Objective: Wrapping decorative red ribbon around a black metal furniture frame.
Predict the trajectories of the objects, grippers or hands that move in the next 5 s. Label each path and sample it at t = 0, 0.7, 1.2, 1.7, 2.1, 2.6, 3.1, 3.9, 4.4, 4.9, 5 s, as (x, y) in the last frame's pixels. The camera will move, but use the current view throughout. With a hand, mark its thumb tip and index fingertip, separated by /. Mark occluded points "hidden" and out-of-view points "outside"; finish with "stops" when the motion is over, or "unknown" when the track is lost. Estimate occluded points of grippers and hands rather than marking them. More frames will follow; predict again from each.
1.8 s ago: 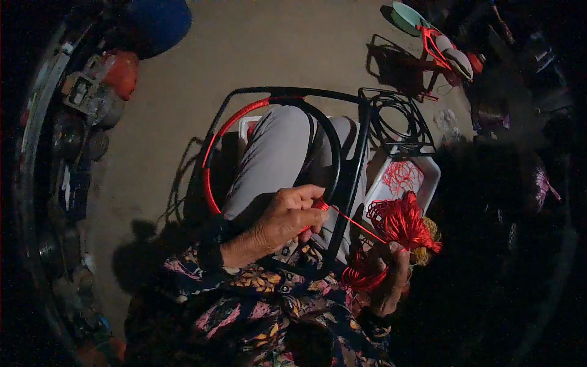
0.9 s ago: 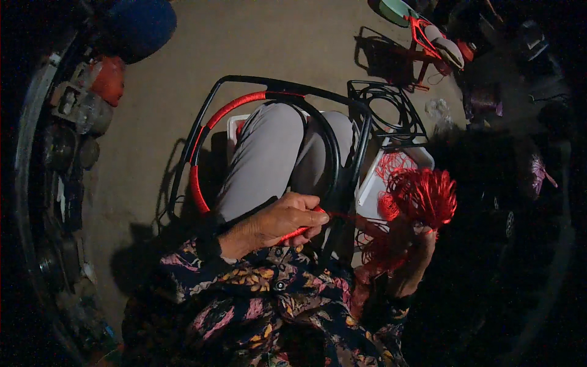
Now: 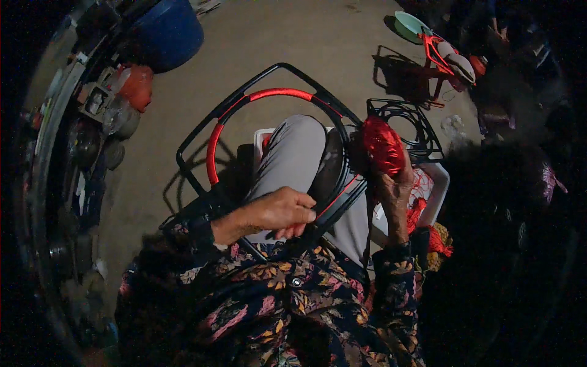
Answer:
black metal frame with red-wrapped ring: (277, 161) (280, 157) (282, 158) (287, 159) (289, 161) (287, 161) (288, 161) (292, 154) (283, 135) (293, 123) (293, 125)
large bundle of red ribbon: (382, 151) (389, 152) (392, 153) (396, 153) (392, 153) (384, 152) (386, 151) (390, 152) (448, 156) (399, 169) (383, 158)
left hand: (315, 216)/(303, 224) (292, 205)/(289, 216) (289, 215)/(287, 223) (300, 217)/(285, 227) (321, 217)/(315, 228) (313, 218)/(302, 228) (311, 216)/(309, 225) (351, 194)/(344, 203) (350, 199)/(330, 201) (342, 197)/(325, 195) (340, 195)/(324, 194)
right hand: (379, 162)/(388, 147) (382, 167)/(396, 146) (385, 164)/(398, 146) (389, 166)/(403, 147) (388, 167)/(399, 148) (382, 165)/(391, 148) (381, 164)/(393, 145) (383, 163)/(396, 141) (446, 176)/(451, 151) (401, 181)/(405, 166) (391, 171)/(396, 161)

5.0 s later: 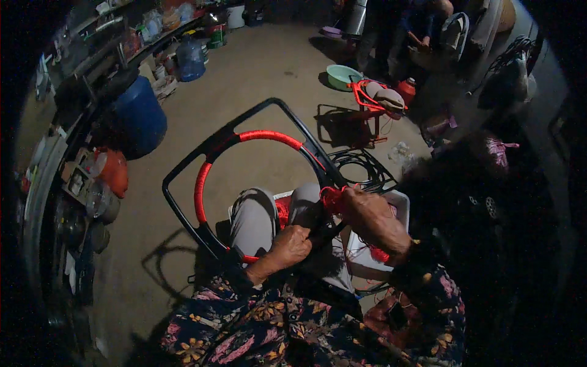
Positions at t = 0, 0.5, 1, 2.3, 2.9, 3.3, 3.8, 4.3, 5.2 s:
black metal frame with red-wrapped ring: (261, 195) (255, 187) (257, 190) (244, 205) (255, 215) (262, 205) (254, 210) (262, 212) (247, 215)
large bundle of red ribbon: (338, 202) (322, 205) (309, 198) (473, 207) (387, 228) (354, 199) (305, 207) (298, 208) (458, 244)
left hand: (312, 241)/(299, 244) (305, 232)/(299, 233) (314, 240)/(305, 240) (304, 232)/(288, 240) (312, 244)/(296, 254) (324, 245)/(312, 249) (309, 246)/(304, 248) (311, 257)/(305, 257) (311, 237)/(294, 246)
right hand: (346, 210)/(348, 201) (333, 205)/(332, 201) (326, 201)/(326, 190) (452, 206)/(446, 203) (395, 225)/(390, 225) (351, 225)/(359, 213) (325, 221)/(321, 199) (325, 216)/(321, 196) (464, 239)/(459, 234)

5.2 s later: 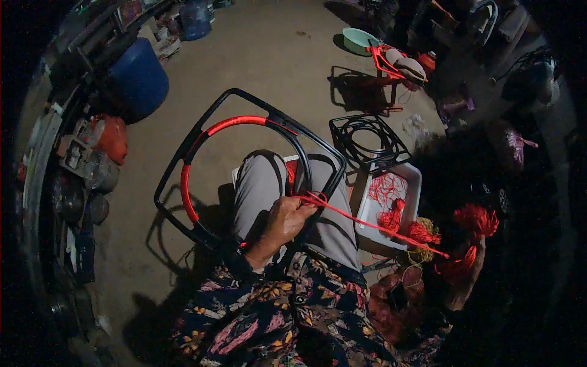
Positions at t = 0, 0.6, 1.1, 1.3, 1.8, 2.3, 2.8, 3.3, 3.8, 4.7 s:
black metal frame with red-wrapped ring: (248, 182) (263, 184) (269, 186) (285, 196) (290, 195) (288, 197) (285, 196) (281, 187) (263, 181) (266, 191)
large bundle of red ribbon: (471, 235) (406, 226) (382, 230) (389, 232) (387, 239) (388, 242) (378, 234) (405, 216) (367, 177) (294, 182)
left hand: (318, 210)/(298, 217) (327, 223)/(313, 228) (326, 226)/(310, 231) (337, 225)/(329, 234) (333, 220)/(331, 230) (339, 234)/(336, 241) (337, 243)/(327, 251) (337, 236)/(324, 242) (331, 215)/(319, 222) (317, 219)/(309, 226)
right hand: (479, 231)/(473, 224) (415, 227)/(405, 223) (370, 241)/(370, 235) (381, 242)/(377, 243) (381, 246)/(375, 252) (380, 251)/(377, 255) (372, 249)/(369, 246) (398, 222)/(400, 216) (377, 206)/(377, 186) (338, 191)/(333, 177)

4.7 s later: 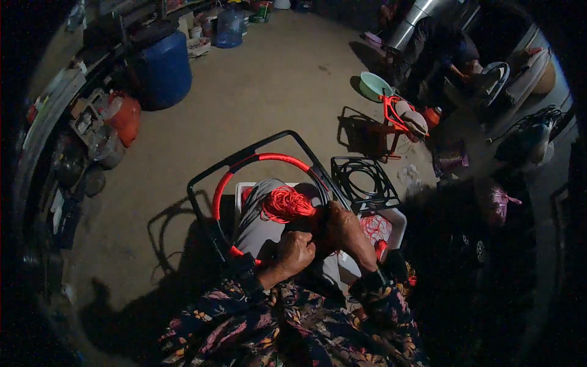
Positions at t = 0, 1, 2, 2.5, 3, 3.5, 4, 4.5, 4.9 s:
black metal frame with red-wrapped ring: (271, 209) (261, 215) (266, 214) (269, 215) (260, 205) (254, 204) (252, 202) (263, 212) (270, 210)
large bundle of red ribbon: (295, 206) (437, 237) (362, 251) (396, 271) (341, 204) (311, 209) (291, 207) (292, 216) (290, 200)
left hand: (311, 242)/(303, 247) (306, 233)/(297, 241) (308, 238)/(304, 234) (310, 239)/(310, 248) (313, 239)/(302, 243) (305, 244)/(301, 244) (307, 244)/(302, 239) (301, 256)/(297, 257) (311, 254)/(307, 254)
right hand: (332, 222)/(329, 209) (441, 246)/(436, 240) (347, 269)/(353, 260) (396, 274)/(399, 266) (348, 229)/(354, 212) (326, 228)/(327, 218) (314, 224)/(314, 201) (318, 228)/(316, 212) (304, 217)/(304, 202)

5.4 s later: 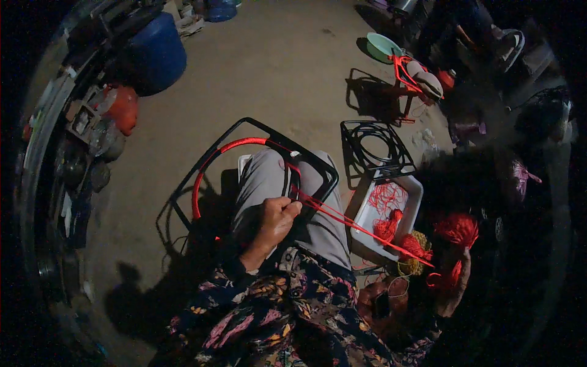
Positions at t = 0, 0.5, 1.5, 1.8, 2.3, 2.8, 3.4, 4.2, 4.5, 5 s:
black metal frame with red-wrapped ring: (250, 191) (259, 193) (267, 194) (248, 177) (251, 181) (252, 177) (270, 187) (253, 194) (263, 194) (263, 195)
large bundle of red ribbon: (453, 243) (396, 241) (407, 223) (371, 168) (315, 180) (305, 182) (308, 186) (441, 249) (412, 252) (364, 225)
left hand: (299, 205)/(290, 217) (299, 207)/(301, 209) (310, 216)/(308, 222) (315, 212)/(304, 219) (313, 217)/(306, 222) (317, 221)/(311, 223) (314, 240)/(311, 238) (302, 210)/(292, 219) (307, 212)/(300, 221) (305, 214)/(304, 217)
right hand: (454, 265)/(466, 252) (410, 239)/(398, 229) (401, 224)/(405, 214) (368, 201)/(377, 180) (328, 205)/(332, 196) (333, 204)/(330, 187) (322, 206)/(326, 192) (445, 263)/(451, 250) (419, 247)/(411, 246) (360, 239)/(365, 232)

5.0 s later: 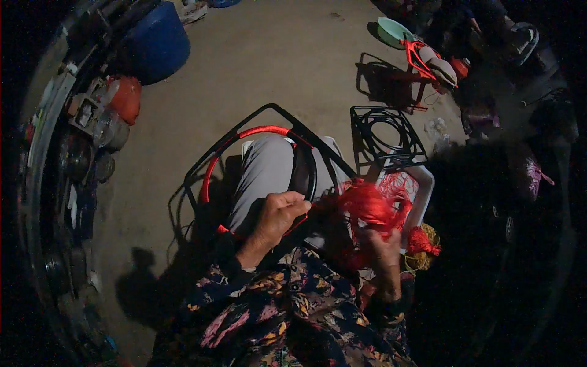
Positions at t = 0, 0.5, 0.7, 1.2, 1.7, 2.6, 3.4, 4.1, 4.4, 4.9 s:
black metal frame with red-wrapped ring: (263, 183) (265, 181) (264, 180) (250, 167) (236, 172) (260, 173) (250, 174) (267, 184) stops
large bundle of red ribbon: (370, 216) (405, 242) (413, 232) (350, 162) (324, 165) (298, 168) (470, 192) (448, 246) (418, 186) (309, 183)
left hand: (306, 203)/(306, 207) (305, 205)/(310, 211) (310, 208)/(312, 217) (318, 206)/(304, 214) (305, 208)/(300, 212) (308, 229)/(306, 225) (305, 197)/(299, 201) (309, 205)/(309, 212) (307, 213)/(305, 218) (293, 198)/(290, 205)
right hand: (365, 231)/(371, 223) (404, 247)/(407, 244) (409, 236)/(414, 231) (353, 199)/(360, 178) (327, 199)/(329, 192) (326, 187)/(326, 170) (453, 202)/(441, 184) (467, 243)/(456, 232) (418, 201)/(404, 197) (314, 205)/(312, 177)

